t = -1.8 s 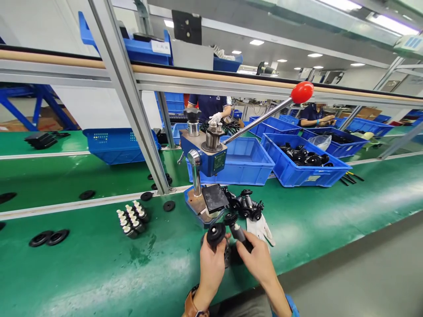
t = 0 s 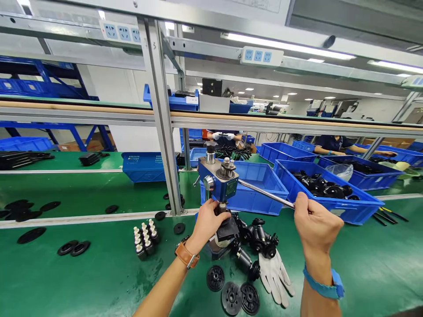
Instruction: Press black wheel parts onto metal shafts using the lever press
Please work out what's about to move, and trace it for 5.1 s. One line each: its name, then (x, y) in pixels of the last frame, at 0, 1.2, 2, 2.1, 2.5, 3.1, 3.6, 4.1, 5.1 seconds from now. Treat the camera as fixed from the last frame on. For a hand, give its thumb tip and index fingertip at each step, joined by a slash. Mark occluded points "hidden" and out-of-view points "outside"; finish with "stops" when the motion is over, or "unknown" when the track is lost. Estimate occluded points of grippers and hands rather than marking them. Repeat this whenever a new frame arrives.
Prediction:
press lever with red knob: (272, 196) (272, 151) stops
black wheel on metal shaft: hidden hidden (255, 268) (255, 266) (285, 263) (256, 270) (221, 214) (219, 208) (235, 230)
left hand: (226, 212)/(221, 214) (236, 274)/(236, 270) (240, 267)/(254, 255) (241, 265)/(254, 256) (239, 261)/(249, 248) (250, 272)/(254, 254) (226, 214)/(226, 209) (226, 209)/(222, 208) (239, 227)/(233, 219)
right hand: (303, 194)/(305, 219) (269, 213)/(275, 220) (252, 272)/(251, 269) (254, 274)/(254, 271) (285, 266)/(284, 266) (254, 245)/(249, 248) (296, 154)/(314, 137) unknown

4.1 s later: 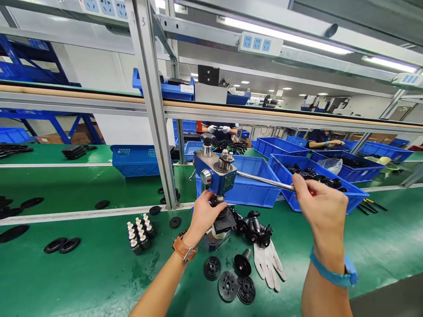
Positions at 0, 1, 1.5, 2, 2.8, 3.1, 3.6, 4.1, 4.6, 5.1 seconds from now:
press lever with red knob: (271, 144) (270, 144) (270, 144) (270, 144) (270, 144) (270, 144) (271, 190) (271, 191) (272, 145) (272, 145)
black wheel on metal shaft: (243, 262) (243, 262) (243, 262) (245, 262) (225, 214) (219, 209) (219, 208) (219, 208) (253, 234) hidden
black wheel on metal shaft: (216, 202) (232, 222) hidden hidden hidden hidden hidden hidden hidden hidden
left hand: (223, 202)/(219, 202) (236, 219)/(231, 212) (247, 249)/(244, 246) (245, 271)/(244, 250) (228, 225)/(224, 203) (220, 208)/(220, 200) (220, 207)/(220, 198) (220, 206)/(220, 198) (247, 237)/(251, 226) (239, 255)/(240, 248)

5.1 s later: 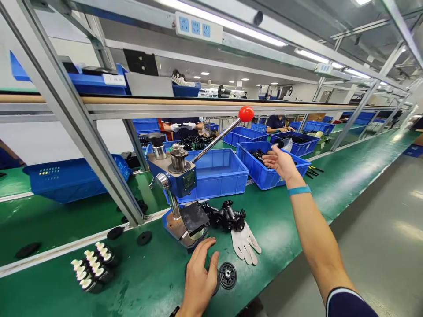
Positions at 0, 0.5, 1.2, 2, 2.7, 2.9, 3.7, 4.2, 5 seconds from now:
press lever with red knob: (221, 136) (221, 136) (221, 136) (233, 168) (234, 181) (233, 181) (222, 137) stops
black wheel on metal shaft: (229, 211) (228, 213) (225, 225) (184, 211) (185, 210) (184, 211) (264, 181) hidden hidden
left hand: (214, 251)/(216, 243) (228, 239)/(228, 224) (219, 237)/(225, 218) (192, 208)/(190, 202) (191, 206)/(189, 200) (190, 206)/(187, 199) (215, 259)/(216, 245) (201, 268)/(202, 265) (238, 233)/(236, 224)
right hand: (267, 146)/(265, 158) (227, 209)/(229, 213) (224, 228)/(227, 235) (247, 150)/(249, 164) (257, 174)/(253, 186) (256, 169)/(253, 180) (267, 173)/(268, 184) (243, 193)/(244, 193) (243, 195)/(247, 201)

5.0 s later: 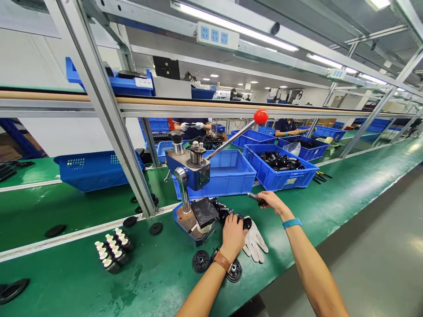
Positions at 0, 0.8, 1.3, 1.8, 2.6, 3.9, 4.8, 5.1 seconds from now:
press lever with red knob: (236, 137) (238, 137) (244, 175) (244, 176) (235, 136) (235, 136) (236, 138) (243, 176)
black wheel on metal shaft: (258, 200) (202, 204) (199, 199) (199, 200) (241, 228) hidden hidden hidden
black wheel on metal shaft: hidden hidden hidden hidden hidden (254, 213) (200, 198) (199, 200)
left hand: (245, 230)/(243, 221) (208, 201)/(207, 197) (206, 198)/(204, 195) (205, 198)/(204, 195) (239, 237)/(236, 214) (237, 230)/(243, 226) (204, 197)/(204, 194) (204, 197)/(203, 196)
right hand: (251, 194)/(254, 200) (266, 100)/(272, 89) (264, 170)/(272, 189) (268, 171)/(263, 184) (243, 220)/(244, 224) (255, 207)/(251, 209) (253, 105)/(249, 114) (262, 169)/(270, 189)

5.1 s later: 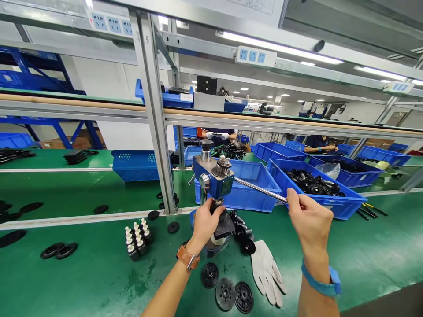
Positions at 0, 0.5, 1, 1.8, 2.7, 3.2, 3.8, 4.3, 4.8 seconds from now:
press lever with red knob: (267, 192) (267, 194) (264, 149) (264, 149) (264, 149) (264, 149) (266, 193) (267, 194) (265, 151)
black wheel on metal shaft: (217, 208) (217, 209) (229, 226) hidden hidden hidden hidden hidden hidden
black wheel on metal shaft: hidden hidden hidden hidden (273, 234) (218, 220) (216, 211) (215, 213) (250, 240)
left hand: (222, 206)/(221, 204) (222, 206)/(221, 205) (235, 226)/(232, 218) (237, 257)/(238, 258) (251, 248)/(251, 235) (223, 219)/(223, 212) (218, 209)/(218, 202) (218, 208)/(218, 204) (251, 241)/(250, 236)
right hand: (290, 188)/(299, 214) (294, 193)/(286, 206) (276, 190)/(293, 170) (318, 167)/(311, 173) (274, 231)/(269, 231) (265, 203)/(280, 176) (289, 189)/(299, 214) (293, 190)/(295, 214) (253, 232)/(251, 222)

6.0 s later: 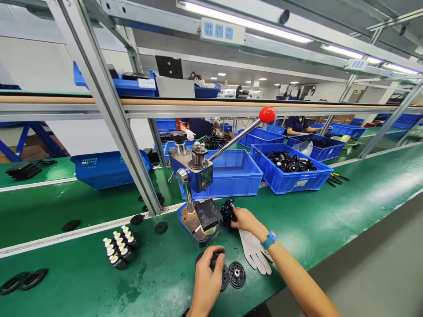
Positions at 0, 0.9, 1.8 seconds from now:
press lever with red knob: (240, 136) (240, 136) (246, 180)
black wheel on metal shaft: (230, 214) (207, 208) (201, 207)
left hand: (223, 252)/(225, 252) (208, 206)/(206, 199) (205, 202)/(203, 197)
right hand: (230, 222)/(233, 220) (219, 187)/(221, 187) (268, 171)/(272, 194)

